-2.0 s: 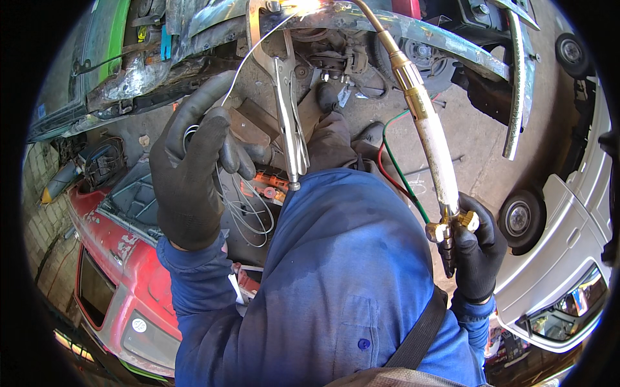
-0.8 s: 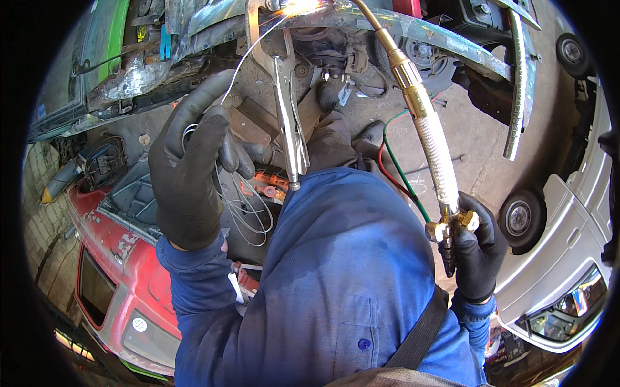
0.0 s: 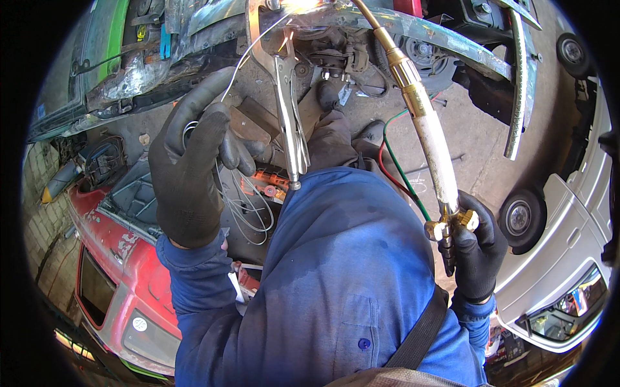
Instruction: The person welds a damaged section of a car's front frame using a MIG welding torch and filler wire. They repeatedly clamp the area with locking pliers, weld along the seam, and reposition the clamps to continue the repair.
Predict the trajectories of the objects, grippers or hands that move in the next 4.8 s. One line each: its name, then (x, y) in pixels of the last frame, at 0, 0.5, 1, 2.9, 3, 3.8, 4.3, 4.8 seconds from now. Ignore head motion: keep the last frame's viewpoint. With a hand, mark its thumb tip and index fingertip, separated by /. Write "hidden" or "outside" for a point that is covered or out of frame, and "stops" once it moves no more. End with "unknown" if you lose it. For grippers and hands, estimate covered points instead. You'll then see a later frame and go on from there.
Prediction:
brass gas welding torch: (423, 116) (422, 115) (421, 115) (458, 92) (464, 87) hidden hidden hidden
coil of filler wire: (205, 146) (205, 146) (203, 146) (177, 144) (175, 145) (179, 130) (366, 176) (367, 163)
left hand: (219, 109)/(229, 80) (220, 107)/(228, 79) (221, 112)/(226, 82) (183, 108)/(199, 69) (182, 108)/(197, 69) (198, 104)/(233, 26) (386, 180)/(377, 96) (387, 160)/(371, 76)
right hand: (459, 230)/(460, 197) (461, 229)/(459, 196) (459, 228)/(459, 197) (483, 241)/(475, 202) (492, 245)/(481, 204) unknown

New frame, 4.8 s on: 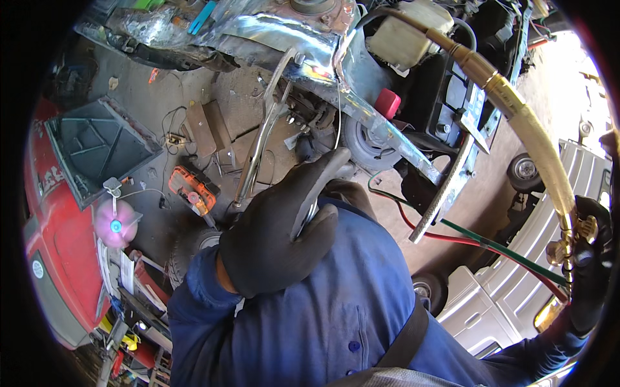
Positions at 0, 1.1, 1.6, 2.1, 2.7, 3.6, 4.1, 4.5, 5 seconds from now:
brass gas welding torch: (513, 108) (465, 109) (462, 107) (472, 109) stops
coil of filler wire: (310, 213) (303, 201) (299, 200) (296, 198) (296, 197) (297, 194) stops
left hand: (324, 216)/(339, 156) (313, 212)/(336, 145) (311, 209)/(334, 145) (309, 207)/(330, 143) (309, 205)/(330, 142) (311, 201)/(332, 142) stops
right hand: (573, 238)/(574, 200) (564, 200)/(561, 169) (562, 197)/(560, 164) (566, 194)/(556, 162) (567, 195)/(560, 162) (571, 179)/(558, 160) (571, 171)/(557, 157) (575, 166)/(558, 157) (579, 170)/(559, 161)

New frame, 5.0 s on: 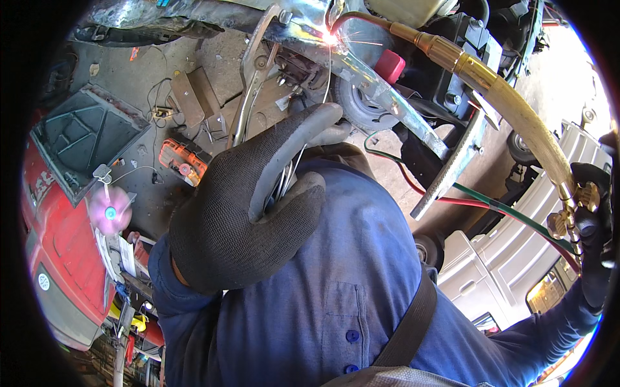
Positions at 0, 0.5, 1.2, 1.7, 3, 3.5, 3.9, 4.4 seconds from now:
brass gas welding torch: (491, 87) (491, 87) (490, 87) (531, 64) (495, 248) (484, 232) (462, 73) (421, 23)
coil of filler wire: (284, 180) (285, 178) (269, 176) (196, 169) (170, 296) (125, 249) (77, 117) (88, 100)
steel-handled hammer: (459, 155) (459, 155) (459, 155) (459, 155) (459, 155) (459, 155) (459, 155) (481, 128)
left hand: (305, 193)/(328, 119) (304, 191)/(327, 119) (293, 191)/(318, 117) (235, 163)/(242, 67) (190, 300)/(161, 212) (146, 243)/(121, 153) (87, 110)/(100, 43) (96, 95)/(111, 46)
right hand: (597, 183)/(576, 163) (599, 189)/(577, 165) (599, 193)/(577, 164) (602, 214)/(585, 173) (431, 332)/(440, 292) (399, 297)/(430, 275) (437, 147)/(454, 128) (471, 115)/(486, 115)

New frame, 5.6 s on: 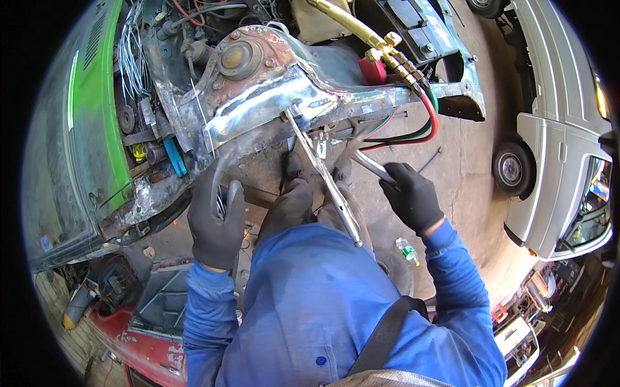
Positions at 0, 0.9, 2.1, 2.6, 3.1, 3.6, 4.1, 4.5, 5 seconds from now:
coil of filler wire: (220, 201) (223, 206) (241, 212) (153, 98) (140, 67) hidden hidden hidden hidden
steel-handled hammer: (368, 164) (350, 153) (372, 150) (372, 183) (366, 182) (366, 177) (354, 185) (350, 173) (360, 179)
flat steel dolly block: (148, 112) (148, 112) (148, 112) (148, 112) (148, 112) (148, 112) (146, 118) (144, 121) (143, 124)
left hand: (231, 187)/(222, 154) (235, 192)/(225, 163) (245, 196)/(231, 158) (161, 91)/(139, 64) (150, 71)/(134, 60) (159, 132)/(139, 119) (149, 108)/(141, 119) (150, 108)/(136, 107) (144, 139)/(140, 114)
right hand: (385, 185)/(386, 169) (362, 161)/(350, 162) (369, 158)/(366, 160) (368, 194)/(370, 189) (370, 195)/(371, 189) (368, 191)/(369, 183) (354, 194)/(352, 185) (355, 189)/(348, 171) (365, 194)/(360, 180)

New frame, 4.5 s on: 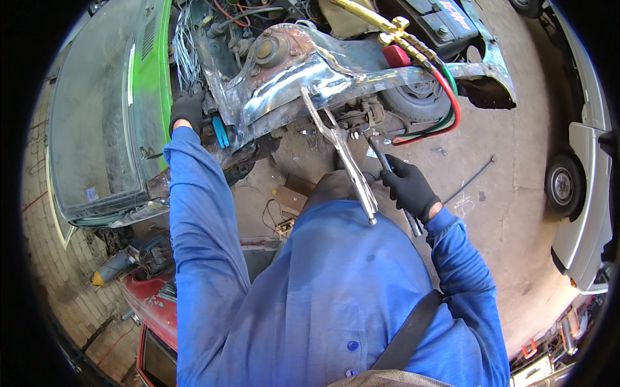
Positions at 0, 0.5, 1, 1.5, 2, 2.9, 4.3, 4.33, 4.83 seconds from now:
steel-handled hammer: (385, 163) (396, 170) (375, 153) (370, 137) (362, 134) (354, 131) (356, 137) (359, 133) (377, 135)
flat steel dolly block: (198, 104) (198, 108) (206, 121) (259, 75) (284, 80) (287, 82) (317, 82) (319, 80) (287, 73)
left hand: (204, 95)/(193, 93) (198, 120)/(195, 99) (196, 118)/(202, 110) (255, 100)/(252, 61) (277, 102)/(282, 66) (271, 103)/(279, 74) (295, 68)/(331, 62) (295, 68)/(331, 62) (279, 74)/(291, 55)
right hand: (385, 175)/(383, 159) (396, 183)/(395, 170) (377, 165)/(376, 156) (376, 151)/(368, 145) (376, 149)/(362, 150) (363, 144)/(357, 131) (371, 150)/(359, 143) (370, 149)/(360, 138) (384, 154)/(375, 137)

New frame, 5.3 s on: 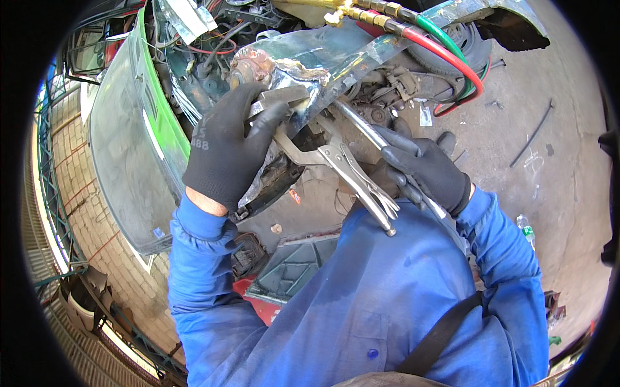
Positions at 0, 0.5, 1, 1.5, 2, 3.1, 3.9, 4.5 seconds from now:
steel-handled hammer: (371, 134) (371, 137) (369, 138) (369, 135) (368, 130) (359, 130) (468, 166) (492, 163)
flat steel dolly block: (282, 97) (284, 93) (285, 93) (267, 89) (264, 83) (268, 85) (335, 178) (351, 111)
left hand: (277, 112)/(267, 91) (279, 106)/(269, 81) (282, 108)/(270, 81) (261, 100)/(251, 77) (260, 96)/(253, 73) (262, 84)/(255, 59) (324, 184)/(343, 167) (346, 112)/(347, 97)
right hand: (388, 152)/(373, 135) (387, 163)/(368, 140) (382, 161)/(371, 134) (382, 157)/(369, 133) (370, 148)/(361, 124) (352, 141)/(348, 130) (469, 202)/(478, 175) (505, 220)/(508, 170)

